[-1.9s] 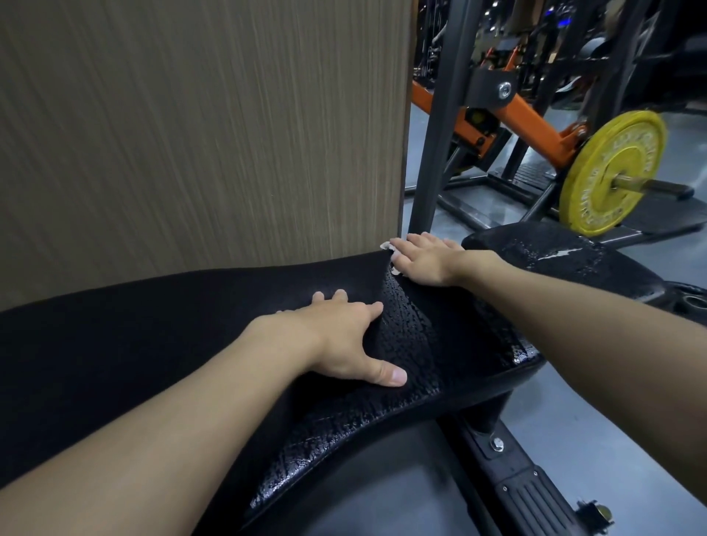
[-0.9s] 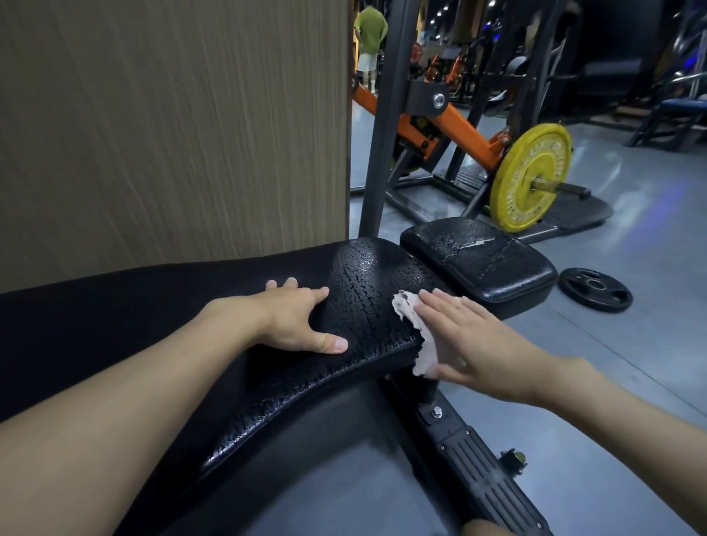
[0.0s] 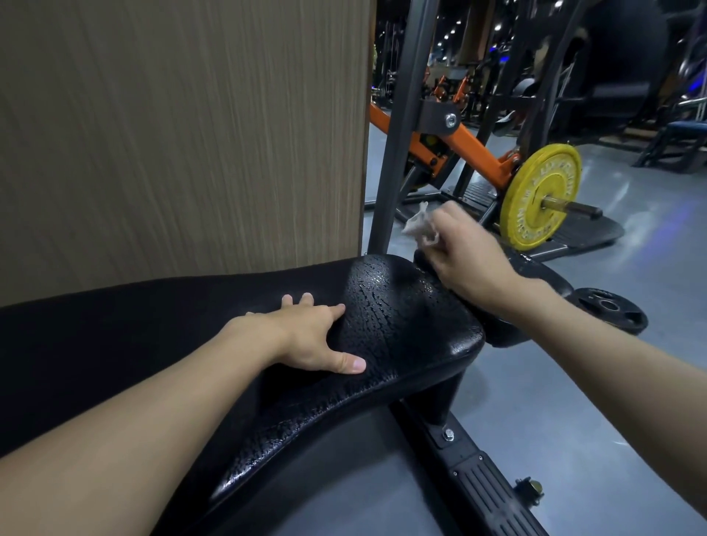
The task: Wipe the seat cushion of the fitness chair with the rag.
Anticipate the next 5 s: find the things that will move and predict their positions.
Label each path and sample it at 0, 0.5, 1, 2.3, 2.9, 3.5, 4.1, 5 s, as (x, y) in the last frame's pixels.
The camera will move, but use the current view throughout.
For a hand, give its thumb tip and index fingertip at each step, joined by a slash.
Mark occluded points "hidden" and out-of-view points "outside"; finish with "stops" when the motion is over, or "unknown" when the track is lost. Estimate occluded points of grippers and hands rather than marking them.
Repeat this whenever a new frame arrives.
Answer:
white ragged wiping rag: (424, 227) (370, 273) (332, 273) outside (287, 293) (393, 304) (30, 382) (260, 372)
left hand: (365, 369)/(342, 301) (276, 338)/(253, 293) (210, 355)/(201, 314) outside (219, 417)/(216, 355) (220, 412)/(219, 352) outside (110, 485)/(134, 416)
right hand: (422, 242)/(416, 242) (366, 271)/(374, 272) (308, 276)/(322, 272) outside (265, 302)/(274, 283) (359, 309)/(381, 291) outside/(17, 353) (240, 392)/(240, 346)

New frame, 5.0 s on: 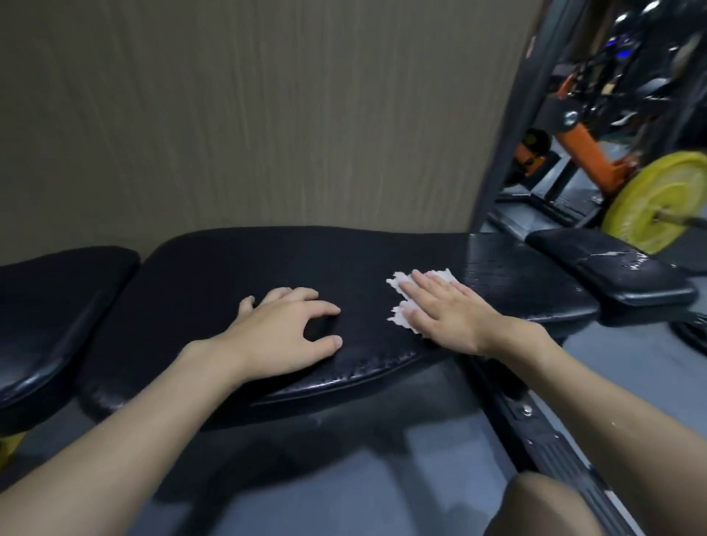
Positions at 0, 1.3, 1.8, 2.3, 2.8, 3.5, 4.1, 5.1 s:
white ragged wiping rag: (418, 296) (236, 350) (203, 303) (235, 266) (238, 240) (202, 242) (160, 251) (114, 311)
left hand: (344, 335)/(342, 303) (174, 314)/(196, 306) (158, 300)/(171, 284) (189, 294)/(174, 263) (192, 304)/(174, 246) (196, 291)/(133, 256) (70, 306)/(89, 273) (47, 324)/(84, 280)
right hand: (406, 305)/(399, 277) (191, 379)/(215, 319) (172, 318)/(184, 283) (201, 275)/(212, 255) (214, 246)/(225, 229) (171, 242)/(184, 240) (127, 260)/(156, 272) (63, 369)/(82, 375)

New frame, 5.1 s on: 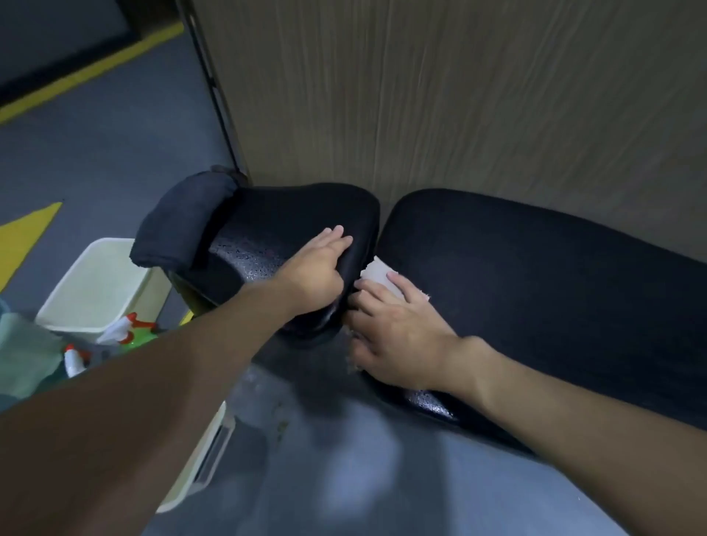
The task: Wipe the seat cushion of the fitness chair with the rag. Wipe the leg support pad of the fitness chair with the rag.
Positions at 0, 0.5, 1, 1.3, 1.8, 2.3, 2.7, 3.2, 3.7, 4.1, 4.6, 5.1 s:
white ragged wiping rag: (382, 285) (464, 373) (576, 408) (618, 416) (693, 431) outside outside outside outside (706, 272) (702, 225) outside
left hand: (324, 269)/(347, 230) (379, 334)/(405, 315) (489, 383)/(491, 344) (499, 385)/(498, 345) (544, 406)/(570, 369) outside outside outside outside (674, 298)/(651, 269) (677, 210)/(658, 234) outside
right hand: (353, 336)/(346, 326) (459, 425)/(464, 369) (551, 457)/(575, 398) (569, 439)/(582, 385) (658, 435)/(646, 399) outside outside outside outside outside outside/(696, 188) outside

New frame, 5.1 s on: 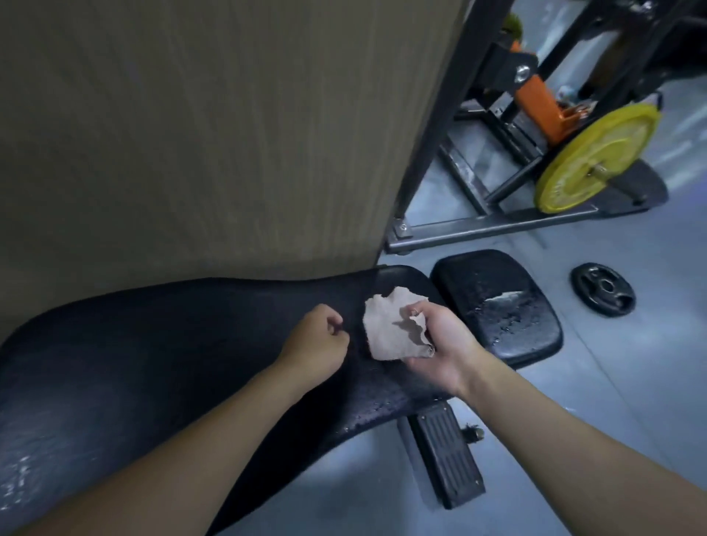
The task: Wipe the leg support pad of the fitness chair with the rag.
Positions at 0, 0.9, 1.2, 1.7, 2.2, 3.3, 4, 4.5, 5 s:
white ragged wiping rag: (395, 326) (524, 309) (512, 311) (494, 302) (485, 287) (492, 312) (514, 297) (535, 315) (495, 300)
left hand: (339, 328)/(343, 318) (474, 325)/(464, 299) (470, 319)/(464, 288) (471, 324)/(455, 292) (469, 326)/(451, 288) (459, 324)/(457, 287) (480, 330)/(459, 294) (486, 333)/(459, 291) (460, 320)/(445, 280)
right hand: (400, 318)/(390, 302) (511, 333)/(503, 311) (493, 333)/(486, 307) (476, 319)/(468, 289) (465, 303)/(458, 276) (488, 329)/(468, 302) (504, 310)/(490, 285) (537, 340)/(517, 302) (461, 257)/(457, 251)

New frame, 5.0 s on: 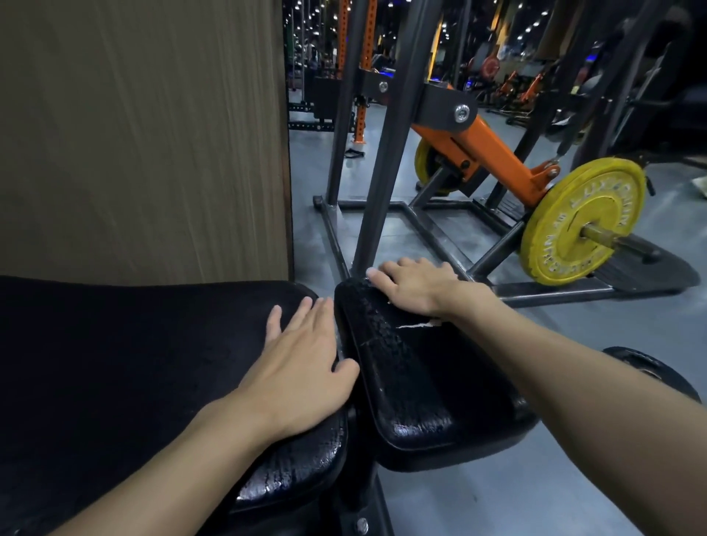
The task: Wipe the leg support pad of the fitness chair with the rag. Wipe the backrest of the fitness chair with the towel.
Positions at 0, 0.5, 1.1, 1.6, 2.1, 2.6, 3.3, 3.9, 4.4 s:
white ragged wiping rag: (405, 320) (349, 300) (487, 382) (451, 310) (422, 260) (80, 61) hidden hidden hidden
left hand: (345, 352)/(328, 288) (324, 296)/(325, 283) (380, 366)/(364, 315) (379, 363)/(365, 314) (358, 308)/(363, 293) outside/(155, 10) unknown
right hand: (368, 269)/(379, 273) (331, 336)/(331, 344) (479, 407)/(462, 368) (445, 301)/(454, 306) (432, 240)/(428, 259) outside/(94, 17) unknown

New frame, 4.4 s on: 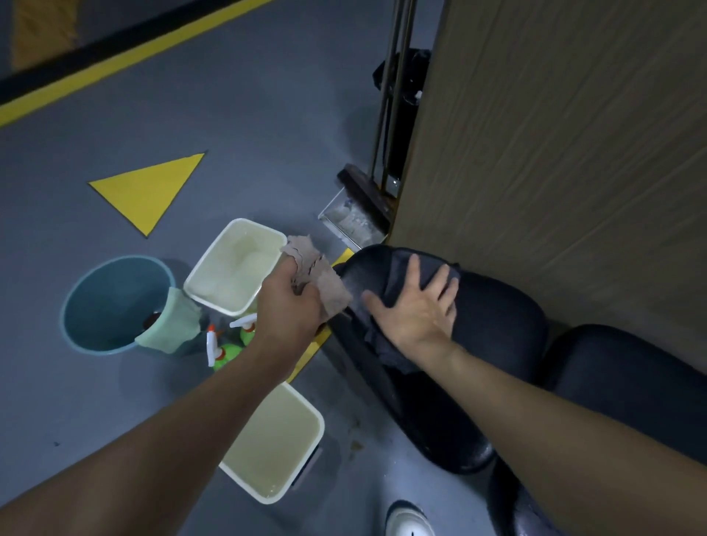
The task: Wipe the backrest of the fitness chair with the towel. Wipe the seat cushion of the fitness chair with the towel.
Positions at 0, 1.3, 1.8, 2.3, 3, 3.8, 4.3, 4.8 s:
white ragged wiping rag: (316, 276) (374, 281) (372, 262) (376, 255) (378, 252) (378, 255) (379, 255) (362, 256)
dark grey towel with yellow mark: (407, 304) (431, 329) (460, 317) (435, 409) (430, 435) (480, 391) (483, 326) (518, 453)
left hand: (316, 286)/(321, 258) (368, 299)/(355, 270) (385, 305)/(397, 283) (391, 298)/(405, 282) (385, 286)/(406, 280) (388, 292)/(406, 275) (387, 293)/(408, 278) (422, 324)/(436, 291)
right hand: (368, 292)/(418, 255) (425, 331)/(448, 311) (434, 289)/(443, 267) (405, 370)/(417, 334) (389, 385)/(415, 350) (467, 344)/(483, 323) (472, 286)/(479, 278) (521, 387)/(534, 366)

